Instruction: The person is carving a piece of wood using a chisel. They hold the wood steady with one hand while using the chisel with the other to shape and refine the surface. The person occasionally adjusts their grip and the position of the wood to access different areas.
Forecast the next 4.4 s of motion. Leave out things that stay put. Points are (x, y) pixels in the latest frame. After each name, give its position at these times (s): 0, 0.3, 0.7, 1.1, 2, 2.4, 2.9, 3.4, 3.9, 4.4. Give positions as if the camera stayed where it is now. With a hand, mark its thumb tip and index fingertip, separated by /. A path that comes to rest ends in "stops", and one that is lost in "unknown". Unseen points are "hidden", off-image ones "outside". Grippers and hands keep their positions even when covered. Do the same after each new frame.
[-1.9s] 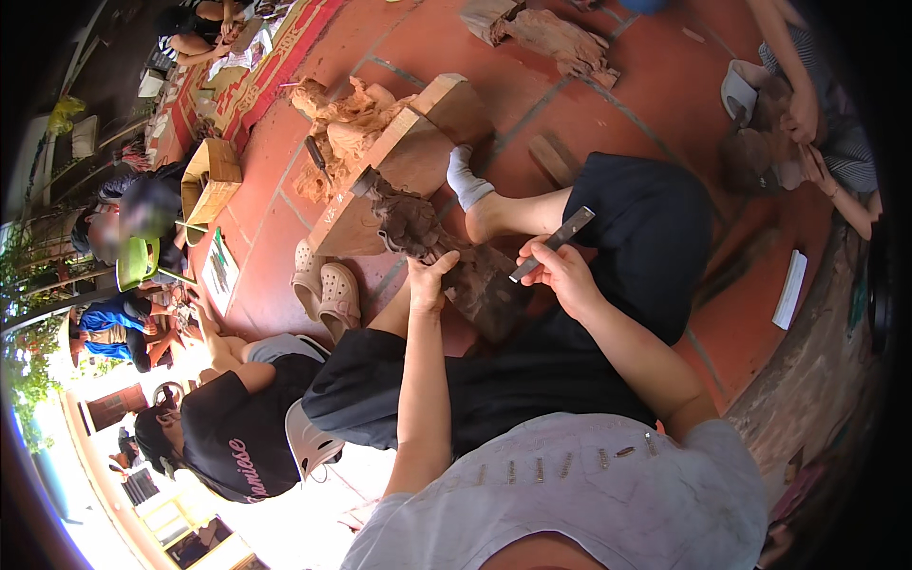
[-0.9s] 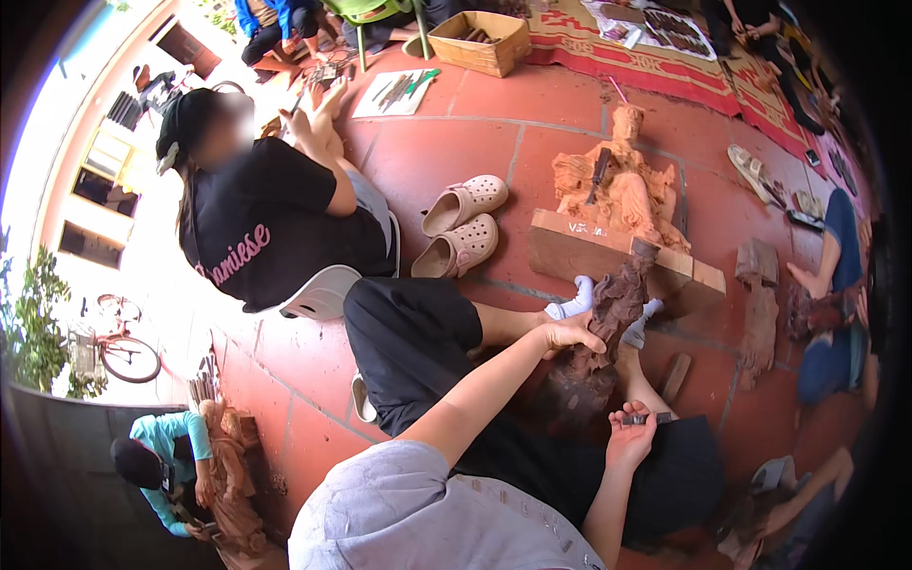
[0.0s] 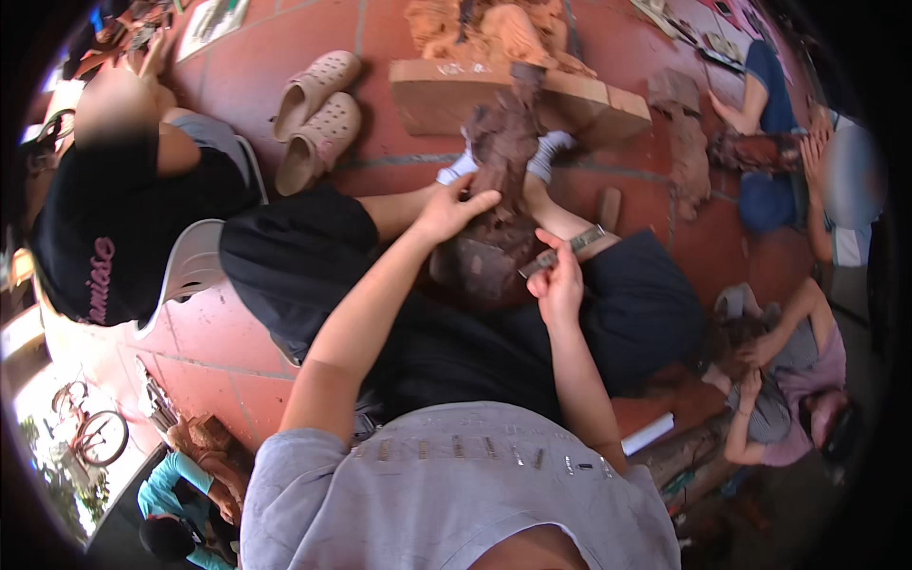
dark brown carved wooden statue: (499, 185) (505, 190) (512, 184) (537, 194) (538, 194) (538, 195) (536, 189) (522, 195) (530, 189) (529, 186)
flat metal chisel: (561, 251) (575, 268) (577, 229) (594, 223) (562, 207) (578, 205) (581, 200) (548, 280) (518, 235) (519, 226)
left hand: (500, 203)/(478, 182) (489, 264)/(462, 197) (498, 284)/(491, 212) (513, 284)/(524, 227) (513, 283)/(525, 224) (514, 283)/(524, 225) (512, 283)/(524, 226) (524, 301)/(513, 296) (519, 275)/(503, 276) (521, 260)/(502, 262)
right hand: (569, 247)/(540, 239) (560, 257)/(557, 246) (555, 209)/(567, 211) (552, 196)/(562, 198) (532, 194)/(542, 195) (537, 197)/(545, 198) (540, 192)/(548, 194) (530, 249)/(533, 242) (518, 252)/(523, 218) (516, 236)/(522, 208)

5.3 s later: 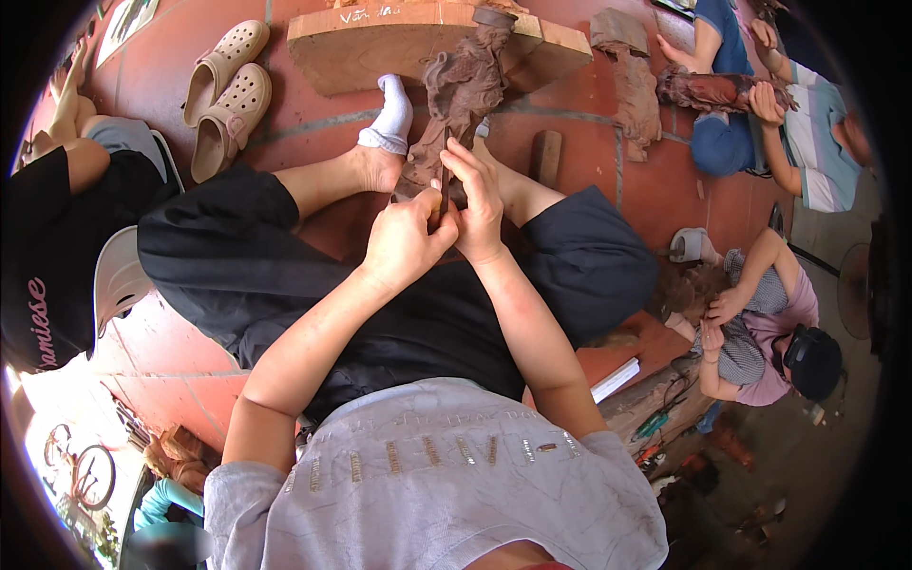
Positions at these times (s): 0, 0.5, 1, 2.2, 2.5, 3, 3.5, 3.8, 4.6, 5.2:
dark brown carved wooden statue: (449, 125) (448, 126) (449, 126) (449, 131) (449, 128) (451, 128) (448, 129) (452, 127) (431, 134) (440, 136)
flat metal chisel: (445, 178) (431, 187) (439, 182) (432, 183) (429, 190) (432, 184) (424, 195) (442, 173) (416, 195) (430, 197)
left hand: (449, 215)/(433, 219) (436, 227)/(421, 229) (441, 220)/(426, 220) (434, 224)/(418, 227) (430, 228)/(416, 230) (435, 222)/(417, 225) (429, 227)/(415, 231) (445, 215)/(426, 217) (422, 236)/(407, 241) (434, 232)/(418, 235)
right hand: (440, 184)/(445, 154) (421, 193)/(428, 166) (423, 185)/(434, 159) (417, 189)/(430, 162) (416, 194)/(427, 166) (417, 187)/(432, 159) (415, 193)/(425, 164) (426, 177)/(442, 146) (406, 200)/(415, 172) (413, 192)/(426, 166)

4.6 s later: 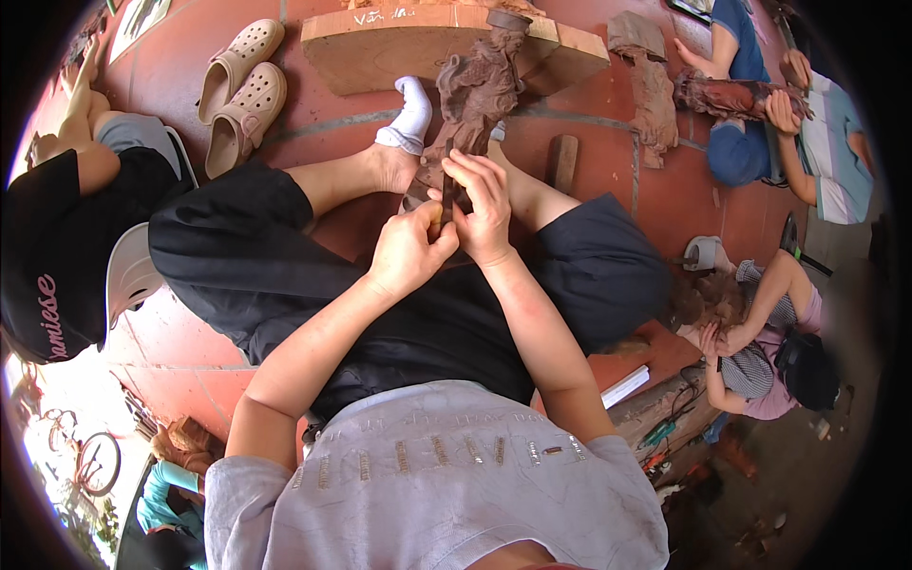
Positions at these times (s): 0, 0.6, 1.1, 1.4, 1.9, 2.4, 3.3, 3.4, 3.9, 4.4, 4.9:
flat metal chisel: (447, 187) (462, 190) (458, 188) (446, 189) (447, 191) (453, 194) (471, 175) (473, 175) (457, 188) (454, 192) (560, 210)
left hand: (452, 229)/(435, 232) (464, 225)/(448, 228) (461, 226)/(444, 230) (451, 228)/(434, 232) (450, 233)/(435, 237) (456, 233)/(440, 236) (474, 224)/(453, 226) (476, 220)/(455, 224) (460, 225)/(439, 230) (458, 230)/(439, 236) (454, 230)/(445, 201)
right hand: (437, 191)/(448, 163) (445, 184)/(460, 158) (444, 184)/(458, 158) (435, 188)/(447, 161) (434, 192)/(449, 164) (440, 189)/(454, 163) (452, 174)/(470, 147) (455, 170)/(472, 143) (443, 177)/(456, 151) (442, 180)/(451, 158) (526, 184)/(525, 176)

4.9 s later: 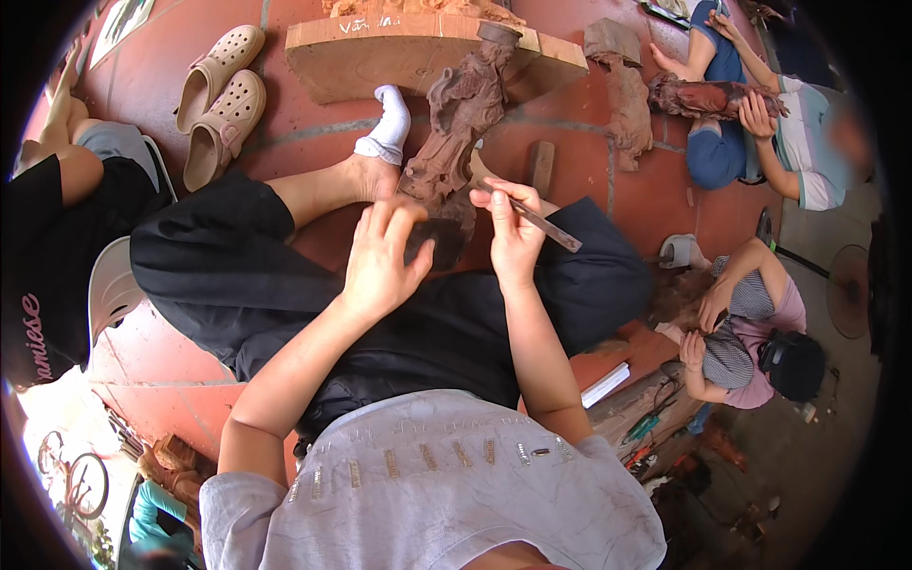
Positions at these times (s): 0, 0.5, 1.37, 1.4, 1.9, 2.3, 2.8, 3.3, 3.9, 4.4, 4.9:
flat metal chisel: (530, 217) (561, 161) (525, 100) (525, 100) (506, 105) (520, 80) (499, 94) (548, 112) (524, 131) (526, 138) (522, 128)
left hand: (429, 241)/(420, 214) (471, 162)/(435, 121) stops
right hand: (497, 193)/(495, 186) (527, 138)/(531, 134) (473, 109)/(482, 103) (474, 107)/(483, 101) (466, 110)/(476, 106) (471, 93)/(481, 93) (457, 97)/(472, 96) (488, 96)/(493, 96) (472, 109)/(480, 112) (472, 110)/(480, 114) (470, 104)/(477, 107)

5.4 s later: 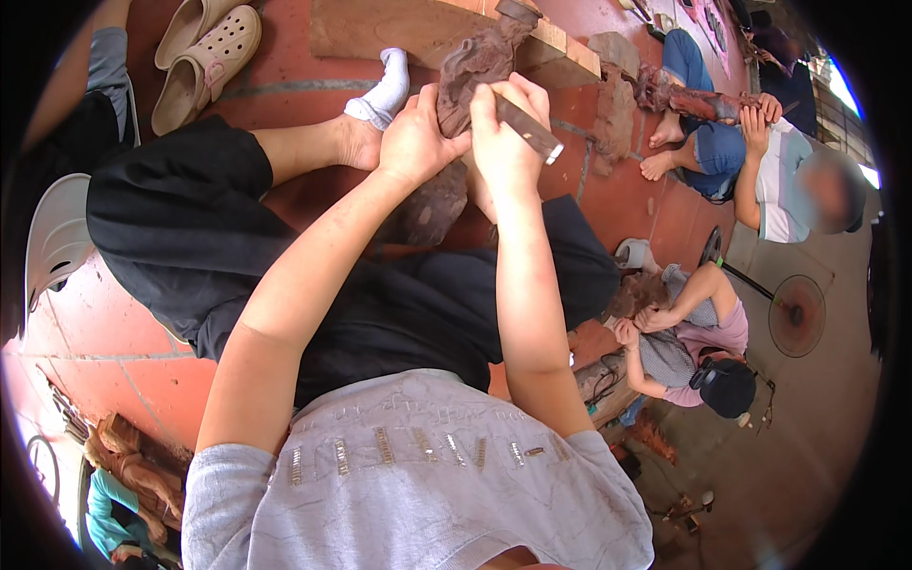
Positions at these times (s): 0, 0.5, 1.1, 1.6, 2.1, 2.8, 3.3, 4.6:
flat metal chisel: (523, 124) (539, 123) (529, 120) (535, 130) (544, 128) (556, 124) (561, 120) (560, 75)
right hand: (483, 92)/(490, 94) (488, 90)/(495, 93) (485, 87)/(492, 91) (488, 93)/(493, 97) (491, 91)/(497, 96) (511, 91)/(508, 93) (513, 84)/(509, 87) (513, 77)/(513, 71)

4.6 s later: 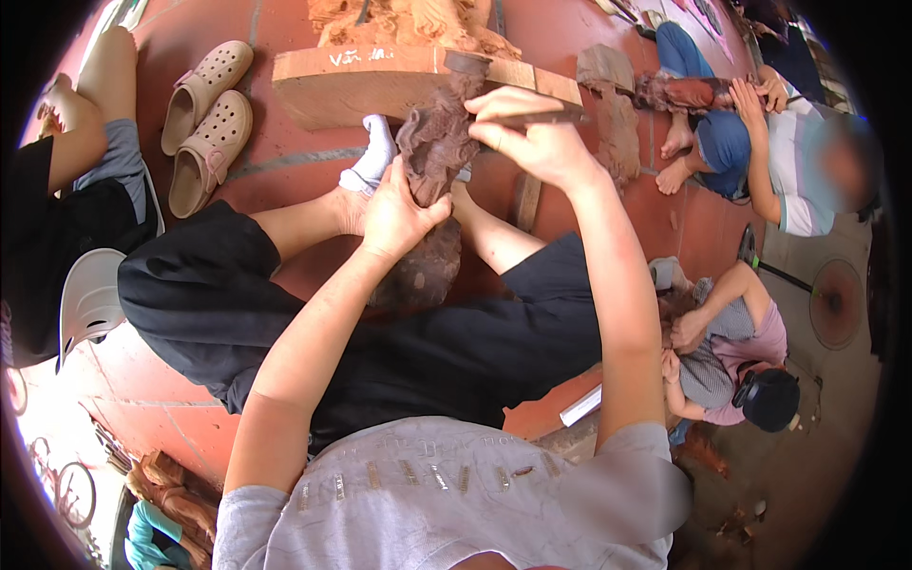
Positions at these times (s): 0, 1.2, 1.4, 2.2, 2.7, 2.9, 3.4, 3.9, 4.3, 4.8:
dark brown carved wooden statue: (429, 185) (412, 174) (416, 181) (398, 177) (398, 177) (398, 177) (402, 165) stops
flat metal chisel: (527, 117) (505, 318) (494, 322) (687, 416) (753, 277) (645, 115) (501, 102) (488, 86) (486, 65) (486, 93)
left hand: (447, 199)/(406, 151) (420, 179)/(397, 143) (426, 185)/(414, 141) (322, 118)/(323, 65) (164, 247)/(180, 152) (243, 200)/(249, 163) (352, 195)/(346, 204) (348, 191)/(338, 206) stops
right hand: (478, 131)/(479, 123) (477, 303)/(467, 307) (461, 309)/(450, 307) (690, 425)/(697, 385) (721, 231)/(729, 239) (572, 101)/(576, 96) (451, 124)/(454, 112) (439, 115)/(445, 108) (437, 96)/(442, 80) (439, 104)/(447, 99)

